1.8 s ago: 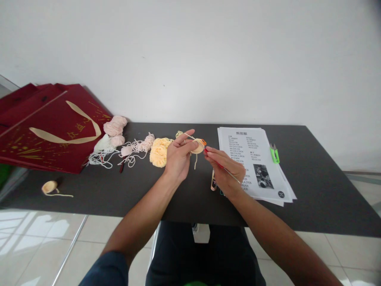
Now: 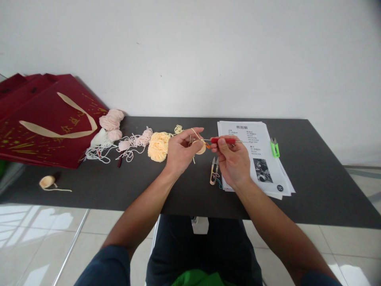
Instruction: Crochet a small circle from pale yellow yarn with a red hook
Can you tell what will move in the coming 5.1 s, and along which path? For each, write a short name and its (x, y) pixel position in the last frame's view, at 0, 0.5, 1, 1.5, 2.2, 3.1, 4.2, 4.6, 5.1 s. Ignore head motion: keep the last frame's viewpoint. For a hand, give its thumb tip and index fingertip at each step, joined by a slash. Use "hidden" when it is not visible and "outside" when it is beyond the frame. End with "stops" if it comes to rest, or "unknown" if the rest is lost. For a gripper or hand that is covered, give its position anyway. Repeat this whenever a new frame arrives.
red crochet hook: (223, 141) (223, 144) (222, 150) (231, 141) (229, 143) (221, 142) (232, 144) (229, 149) (221, 156)
small pale yellow crochet circle with orange marker: (200, 147) (202, 146) (197, 144) (196, 145) (190, 149) (200, 146) (199, 147) (200, 145) (201, 139)
left hand: (205, 142)/(203, 129) (206, 140)/(199, 121) (202, 137)/(197, 124) (202, 141)/(198, 124) (192, 149)/(201, 137) (206, 144)/(203, 128) (201, 142)/(199, 128) (199, 140)/(196, 129) (201, 137)/(193, 125)
right hand: (219, 138)/(221, 139) (217, 143)/(218, 139) (213, 148)/(215, 142) (224, 140)/(229, 139) (223, 144)/(227, 143) (218, 140)/(217, 140) (224, 143)/(229, 143) (220, 147)/(223, 146) (211, 153)/(210, 149)

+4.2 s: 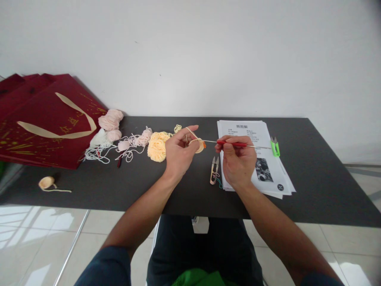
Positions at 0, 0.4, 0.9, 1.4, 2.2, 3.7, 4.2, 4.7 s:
red crochet hook: (232, 144) (228, 148) (221, 156) (230, 142) (232, 143) (225, 142) (222, 149) (229, 142)
left hand: (200, 142)/(198, 127) (199, 140)/(195, 128) (200, 136)/(193, 125) (205, 144)/(202, 127) (199, 147)/(203, 134) (205, 139)/(199, 124) stops
right hand: (224, 143)/(228, 142) (220, 146)/(223, 146) (210, 153)/(210, 148) (222, 142)/(225, 140) (224, 142)/(230, 142) (219, 141)/(220, 139) (212, 148)/(214, 142) (222, 142)/(227, 141)

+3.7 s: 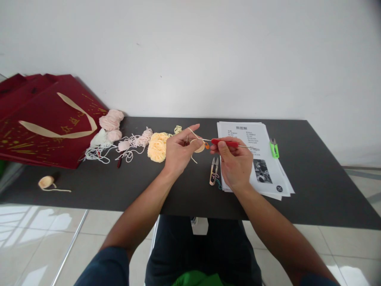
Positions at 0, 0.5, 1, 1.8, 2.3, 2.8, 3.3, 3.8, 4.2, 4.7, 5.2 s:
red crochet hook: (225, 143) (222, 150) (229, 143) (227, 147) (218, 141) (219, 142) (230, 144) (231, 146) (229, 151) (223, 157) (220, 157)
small pale yellow crochet circle with orange marker: (199, 146) (196, 143) (193, 146) (188, 150) (199, 147) (200, 148) (199, 146) (198, 146) (199, 146) (197, 143) (199, 141)
left hand: (205, 140)/(199, 125) (201, 137)/(197, 126) (200, 143)/(199, 127) (191, 148)/(201, 141) (206, 144)/(205, 139) (206, 145)/(203, 129) (203, 142)/(199, 128) (201, 142)/(198, 129) (199, 140)/(196, 130) (196, 139)/(193, 130) (200, 138)/(195, 129)
right hand: (219, 142)/(220, 140) (212, 149)/(213, 143) (221, 143)/(226, 142) (221, 147)/(225, 146) (217, 141)/(217, 140) (217, 141)/(217, 141) (222, 142)/(227, 142) (222, 145)/(227, 145) (219, 148)/(223, 147) (213, 153)/(214, 151) (211, 155)/(211, 149)

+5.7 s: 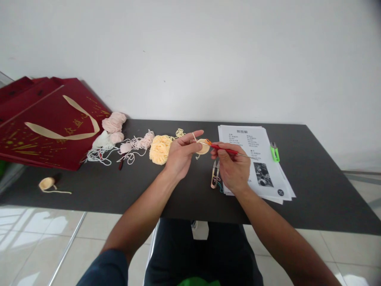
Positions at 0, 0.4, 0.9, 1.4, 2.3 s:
red crochet hook: (225, 149) (231, 153) (236, 147) (228, 144) (224, 151)
small pale yellow crochet circle with orange marker: (203, 147) (201, 150) (200, 155) (203, 152) (200, 148)
left hand: (205, 146)/(203, 132) (203, 146)/(201, 134) (204, 151)/(206, 139) (206, 149)/(206, 142) (205, 141)/(199, 130)
right hand: (217, 150)/(220, 146) (221, 152)/(224, 151) (230, 146)/(234, 146) (225, 143)/(227, 144) (218, 150)/(220, 143)

